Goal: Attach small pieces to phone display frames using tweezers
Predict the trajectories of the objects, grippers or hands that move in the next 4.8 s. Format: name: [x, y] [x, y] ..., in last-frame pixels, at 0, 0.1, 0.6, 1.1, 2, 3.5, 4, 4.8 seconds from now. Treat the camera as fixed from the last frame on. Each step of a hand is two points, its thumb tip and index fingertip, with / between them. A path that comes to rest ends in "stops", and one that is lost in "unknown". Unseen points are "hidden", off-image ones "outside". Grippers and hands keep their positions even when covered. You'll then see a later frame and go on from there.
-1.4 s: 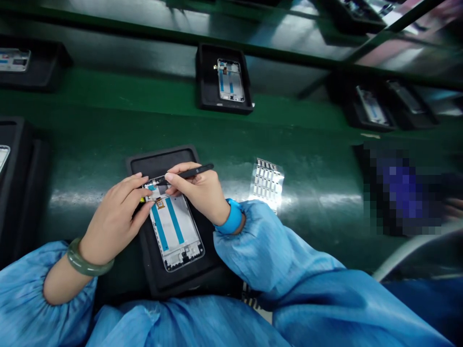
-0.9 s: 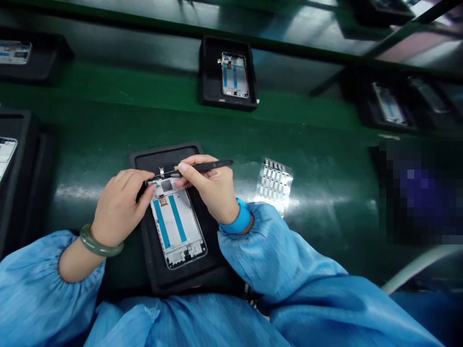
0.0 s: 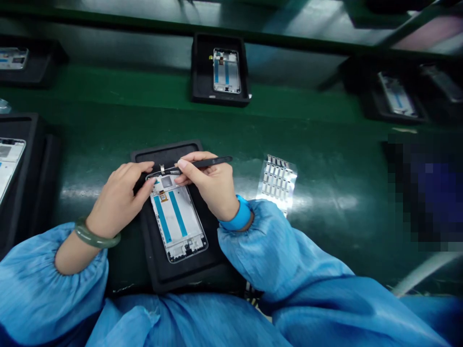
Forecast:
black tweezers: [197, 165] [195, 166] [189, 169] [190, 169] [188, 171] [183, 161] [182, 161] [181, 165]
left hand: [154, 181]/[155, 168] [152, 188]/[153, 173] [156, 195]/[155, 187] [156, 196]/[155, 187] [156, 197]/[161, 184] [162, 197]/[162, 179] stops
right hand: [178, 160]/[180, 162] [176, 161]/[178, 164] [170, 168]/[173, 168] [170, 169]/[173, 169] [169, 171]/[172, 171] [167, 166]/[165, 165] [167, 165]/[164, 164] [166, 169]/[162, 169]

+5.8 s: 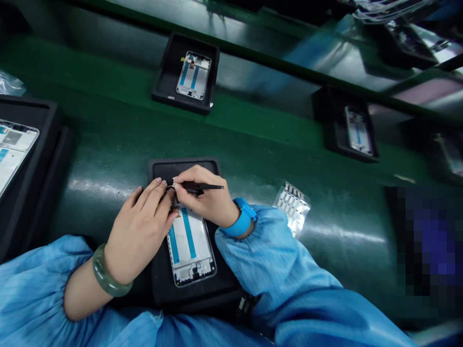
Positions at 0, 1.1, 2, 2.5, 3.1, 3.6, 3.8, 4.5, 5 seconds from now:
black tweezers: [196, 187] [196, 179] [196, 181] [204, 174] [258, 142] [319, 148] [280, 232] [345, 236] [351, 207]
black tray with phone display frame: [192, 234] [192, 234] [192, 234] [192, 234] [208, 185] [310, 96] stops
black tray with phone display frame: [187, 73] [187, 73] [187, 73] [187, 73] [187, 73] [187, 73] [160, 58] [182, 169] [212, 259]
left hand: [176, 212]/[174, 191] [175, 212]/[173, 191] [175, 212]/[173, 190] [174, 210]/[173, 190] [164, 196]/[168, 175] [153, 116]/[149, 98] [148, 92]/[145, 90] [172, 202]/[174, 192] [233, 295]/[237, 267]
right hand: [178, 185]/[174, 185] [180, 179]/[178, 179] [179, 180]/[176, 180] [190, 172]/[185, 172] [249, 143]/[250, 141] [310, 148]/[311, 151] [283, 232]/[293, 219] [363, 223]/[317, 219] [341, 191]/[336, 193]

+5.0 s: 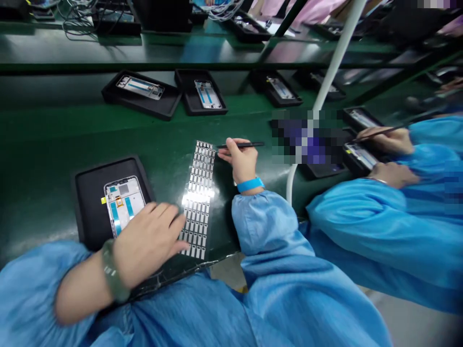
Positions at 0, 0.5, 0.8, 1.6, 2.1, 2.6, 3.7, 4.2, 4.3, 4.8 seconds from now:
black tweezers: [240, 146] [231, 141] [227, 135] [143, 174] [131, 184] [137, 161] [134, 170] stops
black tray with phone display frame: [117, 214] [132, 222] stops
small adhesive piece: hidden hidden [219, 135] [114, 198] [112, 205] [117, 182] hidden hidden hidden hidden
left hand: [183, 245]/[182, 224] [197, 226]/[201, 206] [197, 226]/[202, 207] [119, 202]/[121, 201] [117, 209]/[120, 212] [120, 208]/[121, 199] [119, 210]/[118, 200] [120, 211]/[118, 201] [120, 210]/[119, 199] [120, 210]/[123, 194]
right hand: [229, 138]/[231, 141] [219, 140]/[221, 138] [224, 126]/[226, 128] [121, 180]/[126, 173] [113, 198]/[113, 190] [118, 169]/[123, 164] [117, 180]/[118, 177] stops

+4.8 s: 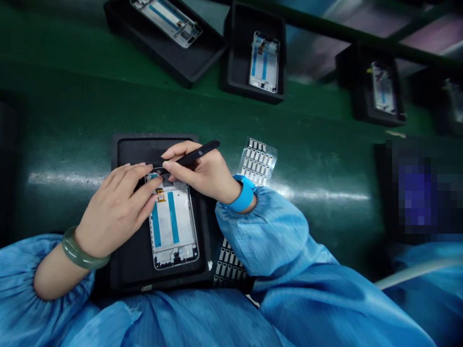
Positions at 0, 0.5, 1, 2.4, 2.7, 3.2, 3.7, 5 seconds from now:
black tweezers: [188, 159] [198, 156] [206, 152] [188, 163] [186, 164] [173, 180] [186, 165] [181, 166]
right hand: [165, 166]/[164, 156] [170, 163]/[173, 155] [176, 151]/[180, 141] [166, 164]/[163, 152] [167, 166]/[159, 154] [162, 173]/[151, 165] [164, 167]/[161, 157] [161, 166]/[155, 160]

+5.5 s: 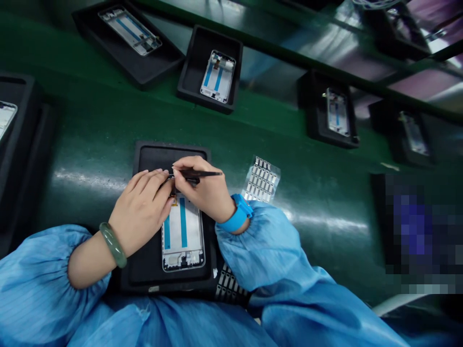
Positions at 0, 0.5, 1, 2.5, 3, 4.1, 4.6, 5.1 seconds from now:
black tweezers: [195, 174] [204, 165] [186, 186] [210, 168] [207, 169] [243, 143] [208, 151] [205, 149]
left hand: [170, 198]/[175, 181] [170, 198]/[175, 180] [169, 198]/[175, 181] [169, 203]/[176, 181] [168, 202]/[175, 180] [167, 194]/[173, 180] [167, 193]/[174, 177] [158, 175]/[165, 167]
right hand: [177, 172]/[173, 167] [184, 166]/[183, 161] [176, 177]/[169, 174] [187, 168]/[190, 164] [186, 168]/[185, 164] [228, 142]/[218, 140] [204, 153]/[203, 149] [197, 152]/[200, 147]

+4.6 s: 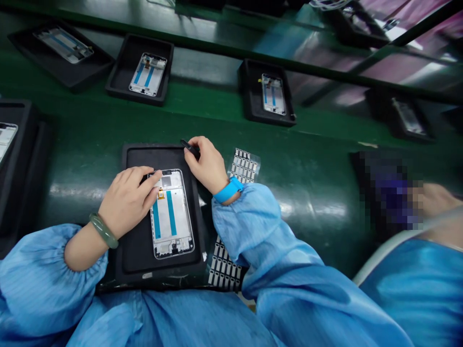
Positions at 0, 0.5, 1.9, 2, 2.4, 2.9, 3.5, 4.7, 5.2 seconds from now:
black tweezers: [191, 148] [189, 147] [224, 109] [224, 94] [272, 126] [274, 138] [273, 131] [216, 158] [201, 156]
black tray with phone display frame: [161, 212] [162, 213] [174, 109] [189, 85] [190, 66] stops
black tray with phone display frame: [141, 69] [141, 69] [128, 63] [133, 67] [150, 146] [168, 197] stops
clear sheet of small adhesive pieces: [236, 218] [236, 218] [236, 218] [236, 218] [236, 218] [236, 218] [233, 197] stops
small adhesive piece: hidden hidden hidden hidden hidden hidden [248, 131] [175, 176] [173, 172]
left hand: [157, 189]/[162, 175] [145, 172]/[151, 165] [135, 96]/[128, 91] [137, 109]/[130, 104] [147, 198]/[163, 189] [207, 254]/[207, 234] [226, 229]/[232, 211] [169, 178]/[168, 180] [162, 195]/[163, 184]
right hand: [188, 150]/[187, 148] [182, 150]/[185, 146] [220, 111]/[223, 113] [221, 102]/[221, 108] [286, 98]/[258, 118] [263, 127]/[265, 132] [264, 122]/[264, 127] [193, 158]/[194, 150] [180, 157]/[184, 155]

